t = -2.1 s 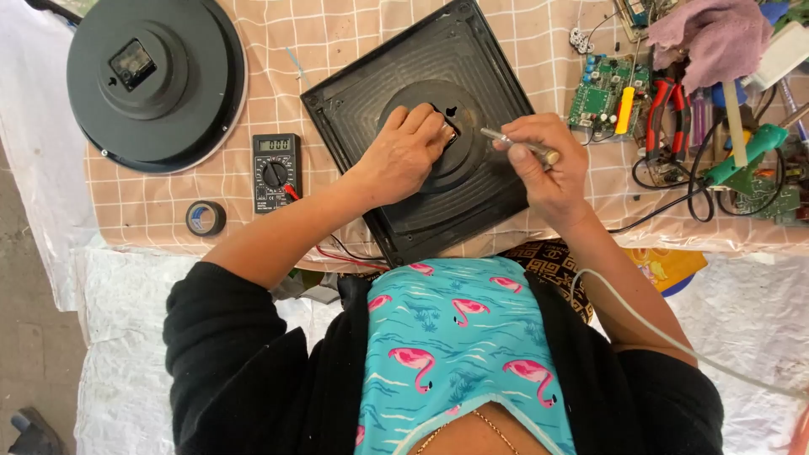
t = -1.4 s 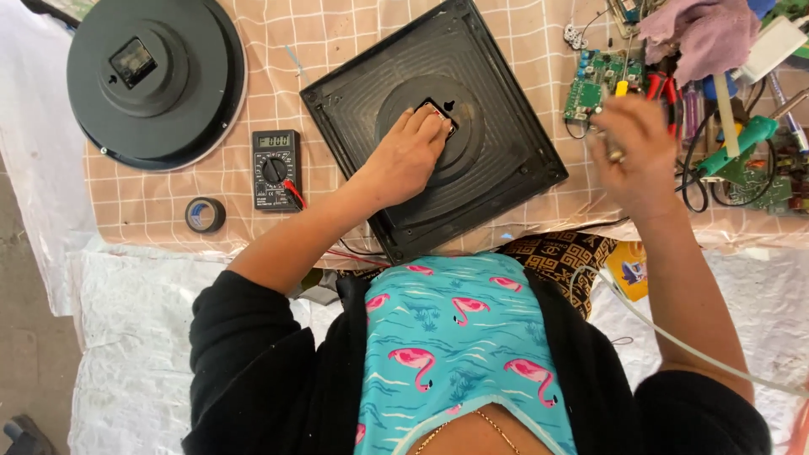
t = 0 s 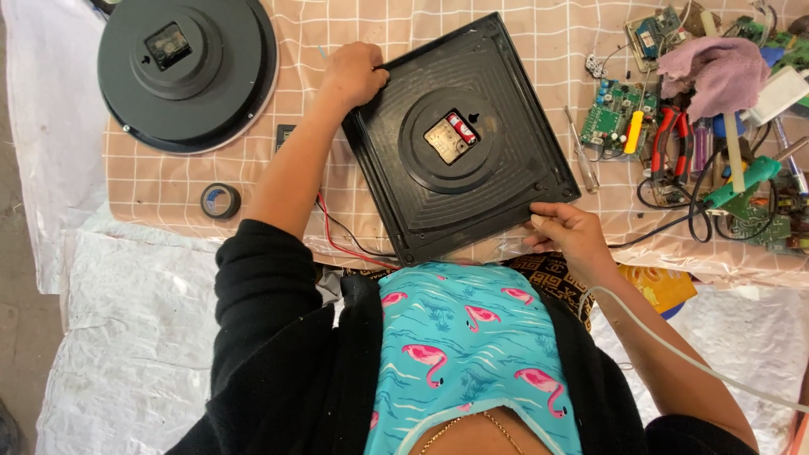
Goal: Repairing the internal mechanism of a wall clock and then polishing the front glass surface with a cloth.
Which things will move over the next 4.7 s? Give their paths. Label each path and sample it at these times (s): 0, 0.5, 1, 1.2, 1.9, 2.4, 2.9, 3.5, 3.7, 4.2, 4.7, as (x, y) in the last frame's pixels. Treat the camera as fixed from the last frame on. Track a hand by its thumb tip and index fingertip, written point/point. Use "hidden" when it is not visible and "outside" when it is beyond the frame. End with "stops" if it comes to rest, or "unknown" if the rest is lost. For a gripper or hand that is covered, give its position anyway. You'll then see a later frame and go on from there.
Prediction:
square black wall clock: (454, 138) (448, 128) (448, 87) (454, 97) (452, 122) stops
clear-handled tester screwdriver: (580, 152) (580, 152) (580, 152) (580, 152) (580, 152) (580, 152) (580, 152) (571, 157) (569, 156) (530, 138) (522, 116)
left hand: (387, 72)/(376, 69) (365, 56)/(356, 60) (334, 100)/(327, 86) (358, 133)/(360, 121) (375, 185)/(363, 148) (455, 170)/(440, 112) (465, 168)/(447, 104) (468, 167)/(448, 103) (469, 168)/(449, 102) stops
right hand: (535, 221)/(531, 208) (534, 204)/(532, 202) (547, 43)/(545, 76) (544, 32)/(565, 67) (544, 66)/(543, 52) (462, 411)/(413, 392) (577, 310)/(552, 294) (571, 191)/(586, 173) (578, 183)/(589, 173) (541, 150)/(557, 132) (518, 111)/(531, 103)

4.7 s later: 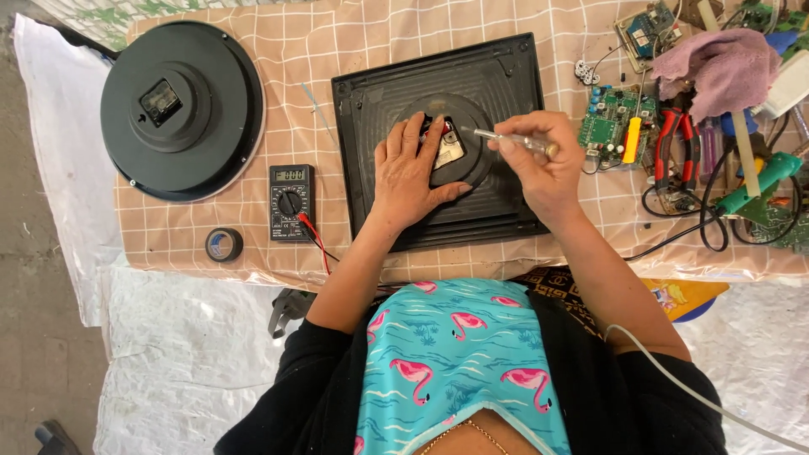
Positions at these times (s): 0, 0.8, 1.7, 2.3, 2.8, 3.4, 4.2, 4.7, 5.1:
clear-handled tester screwdriver: (511, 139) (494, 143) (493, 143) (492, 144) (486, 139) (477, 96) (471, 97) (470, 89) (467, 98)
right hand: (504, 136)/(518, 125) (486, 132)/(488, 144) (482, 134)/(482, 145) (486, 135)/(489, 147) (469, 128)/(474, 139) (453, 82)/(469, 100) (438, 75)/(468, 100) (438, 56)/(462, 89) (438, 87)/(469, 107)

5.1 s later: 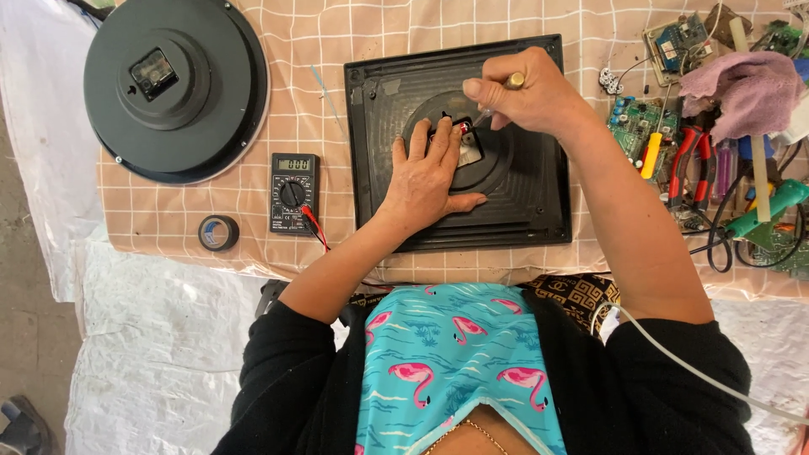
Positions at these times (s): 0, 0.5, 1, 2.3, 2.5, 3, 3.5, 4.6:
clear-handled tester screwdriver: (494, 101) (490, 110) (498, 131) (504, 121) (502, 119) (512, 106) (500, 116) (509, 109)
left hand: (485, 199)/(456, 129) (478, 200)/(453, 129) (478, 201)/(455, 130) (449, 134)/(464, 112) (449, 129)/(464, 108) (450, 124)/(460, 118) (455, 117)/(454, 117) (457, 126)/(457, 118)
right hand: (465, 86)/(495, 110) (461, 102)/(497, 117) (480, 123)/(494, 143) (489, 107)/(493, 131) (486, 104)/(494, 130) (511, 75)/(507, 105) (486, 95)/(493, 119) (494, 90)/(498, 114)

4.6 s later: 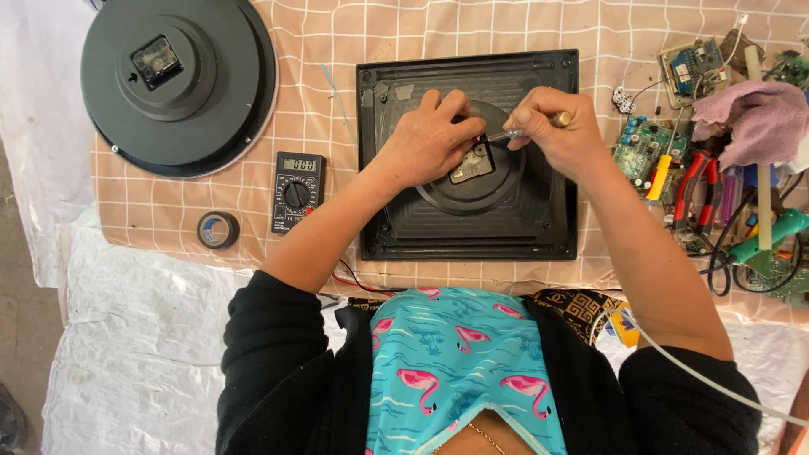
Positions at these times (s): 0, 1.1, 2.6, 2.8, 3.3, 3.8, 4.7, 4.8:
clear-handled tester screwdriver: (526, 129) (518, 138) (508, 141) (505, 141) (501, 137) (530, 140) (566, 175) (585, 187)
left hand: (470, 140)/(471, 133) (463, 134)/(472, 130) (463, 135)/(469, 134) (465, 135)/(468, 135) (469, 141)/(465, 131) (471, 144)/(453, 123) (469, 143)/(450, 104) (467, 143)/(450, 105)
right hand: (513, 109)/(515, 132) (500, 117)/(505, 142) (484, 125)/(502, 148) (481, 126)/(498, 149) (475, 118)/(500, 144) (515, 124)/(525, 148) (568, 154)/(555, 165) (602, 175)/(576, 169)

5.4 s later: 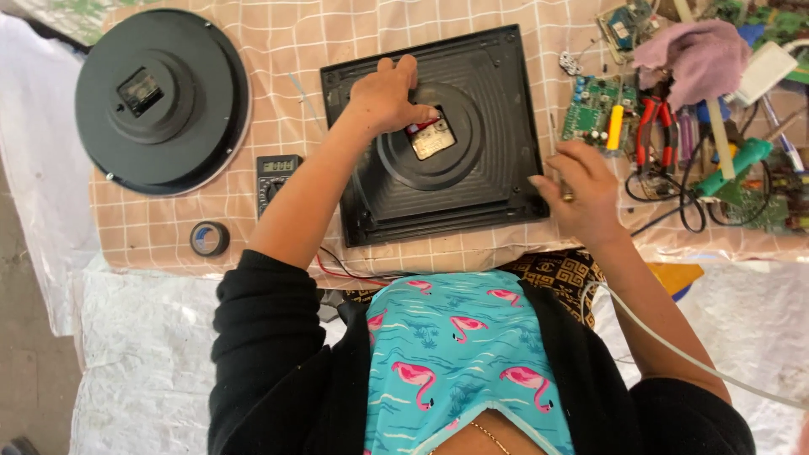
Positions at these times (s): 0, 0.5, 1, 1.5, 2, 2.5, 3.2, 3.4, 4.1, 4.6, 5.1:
clear-handled tester screwdriver: (560, 162) (549, 147) (539, 146) stops
left hand: (436, 112)/(410, 86) (435, 113)/(436, 94) (431, 112)/(428, 113) (419, 126)/(435, 107) (403, 136)/(431, 114) outside/(457, 430) outside outside outside (448, 209)/(439, 163) (454, 168)/(425, 117)
right hand: (536, 176)/(550, 160) (531, 185)/(551, 147) (529, 387)/(556, 381) (545, 374)/(499, 360) (502, 205)/(497, 165) (510, 205)/(520, 169) (510, 210)/(522, 173) (512, 209)/(522, 175) (521, 205)/(529, 176) (517, 205)/(528, 174) (513, 203)/(525, 173)

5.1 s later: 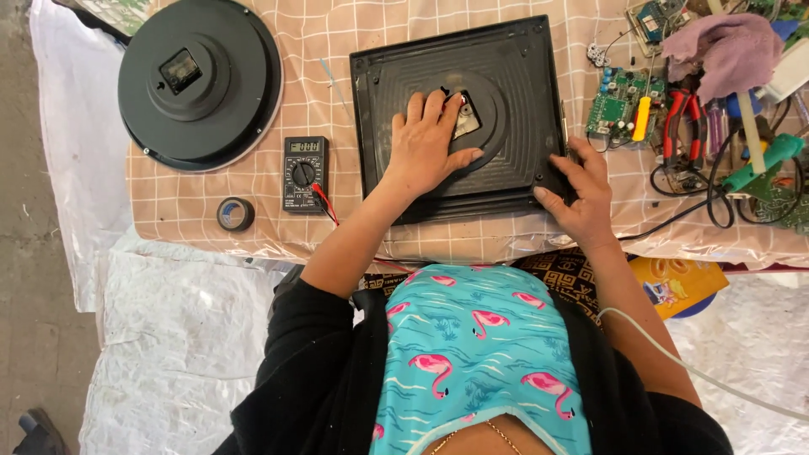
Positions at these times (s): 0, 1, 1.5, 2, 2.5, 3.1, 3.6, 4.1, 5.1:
square black wall clock: (458, 119) (458, 119) (458, 119) (456, 124) (457, 136) (455, 174) stops
clear-handled tester screwdriver: (564, 128) (564, 128) (564, 128) (564, 128) (564, 128) (564, 128) (564, 128) (584, 143) (549, 146)
left hand: (481, 151)/(455, 98) (482, 153)/(456, 96) (396, 128)/(368, 92) (360, 156)/(353, 136) (370, 194)/(368, 175) (389, 246)/(373, 248) (438, 203)/(437, 170) (435, 160)/(446, 137) (446, 159)/(447, 143)
right hand: (540, 188)/(553, 157) (532, 189)/(551, 156) (531, 194)/(548, 160) (519, 216)/(538, 162) (538, 208)/(550, 155) (569, 216)/(572, 148) (604, 176)/(601, 155) (606, 175)/(604, 149) (575, 131)/(573, 127)

